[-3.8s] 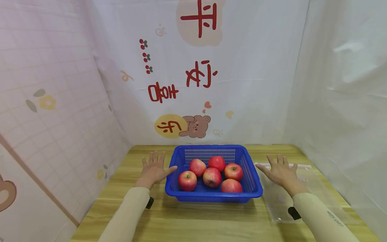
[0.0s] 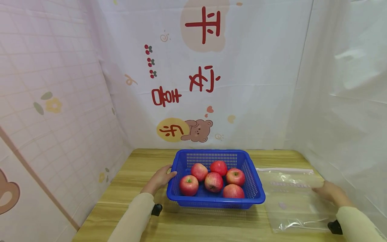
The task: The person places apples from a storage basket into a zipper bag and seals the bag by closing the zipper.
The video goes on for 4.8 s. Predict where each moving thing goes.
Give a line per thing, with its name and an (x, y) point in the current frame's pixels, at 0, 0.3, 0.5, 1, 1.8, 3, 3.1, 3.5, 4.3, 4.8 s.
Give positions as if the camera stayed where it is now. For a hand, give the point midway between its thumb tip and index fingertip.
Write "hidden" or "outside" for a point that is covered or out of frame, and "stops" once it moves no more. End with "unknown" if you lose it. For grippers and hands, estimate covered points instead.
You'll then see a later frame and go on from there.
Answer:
clear zipper bag: hidden hidden hidden (298, 191) (296, 171) (281, 150) (279, 150) (270, 151) (259, 155) (253, 157)
left hand: (174, 170) (174, 170) (175, 170) (174, 170) (174, 170) (174, 170) (175, 170) (179, 165) (211, 148) (232, 145)

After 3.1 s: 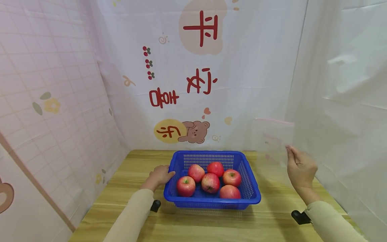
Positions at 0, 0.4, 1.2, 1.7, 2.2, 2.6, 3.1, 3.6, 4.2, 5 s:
clear zipper bag: (274, 151) (265, 151) (255, 156) (249, 158) (248, 161) (247, 163) (246, 167) (249, 171) (249, 173) (252, 170)
left hand: (172, 171) (176, 166) (208, 149) (229, 146) (231, 148) (228, 155) (229, 153) (229, 152) (236, 150) (238, 152)
right hand: (290, 148) (280, 157) (271, 168) (269, 170) (267, 173) (264, 178) (258, 184) (262, 160) (240, 144) (245, 146)

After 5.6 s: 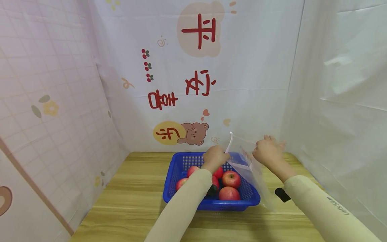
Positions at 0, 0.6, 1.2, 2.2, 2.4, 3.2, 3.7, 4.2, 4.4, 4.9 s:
left hand: (226, 158) (234, 166) (228, 163) (227, 162) (229, 161) (232, 159) (235, 160) (240, 170) (237, 171) (228, 166)
right hand: (259, 150) (256, 146) (259, 151) (261, 152) (259, 154) (265, 161) (271, 167) (267, 162) (265, 161) (262, 155)

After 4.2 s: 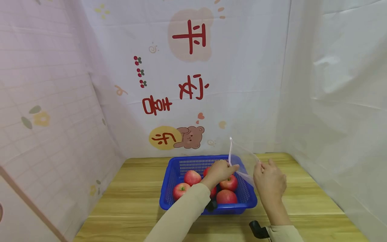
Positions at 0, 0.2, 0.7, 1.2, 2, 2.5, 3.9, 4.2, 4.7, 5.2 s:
clear zipper bag: (245, 168) (243, 168) (242, 171) (237, 170) stops
left hand: (235, 172) (232, 173) (223, 169) (220, 169) (221, 167) (223, 168) (219, 170) (223, 170) (220, 166) (213, 165)
right hand: (261, 163) (259, 162) (256, 156) (250, 156) (248, 153) (251, 153) (256, 156) stops

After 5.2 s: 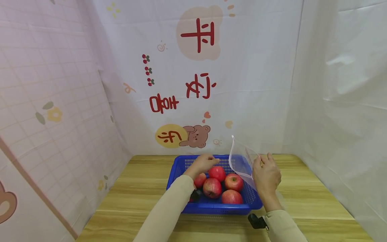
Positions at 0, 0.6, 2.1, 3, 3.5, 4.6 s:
red apple: (200, 179) (200, 179) (200, 179) (195, 174) (196, 173) (194, 162)
left hand: (219, 164) (208, 161) (200, 167) (198, 172) (201, 175) (199, 162)

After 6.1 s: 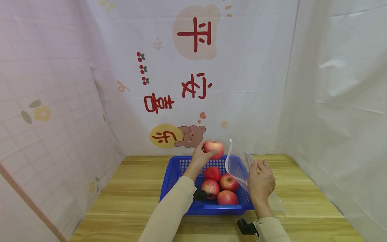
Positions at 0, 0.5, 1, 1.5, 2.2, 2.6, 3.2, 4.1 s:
red apple: (213, 150) (223, 149) (231, 154) (233, 157) (238, 162) (239, 167) (238, 176) (241, 174)
left hand: (215, 145) (224, 145) (232, 149) (234, 152) (242, 162) (243, 163) (236, 161) (236, 151)

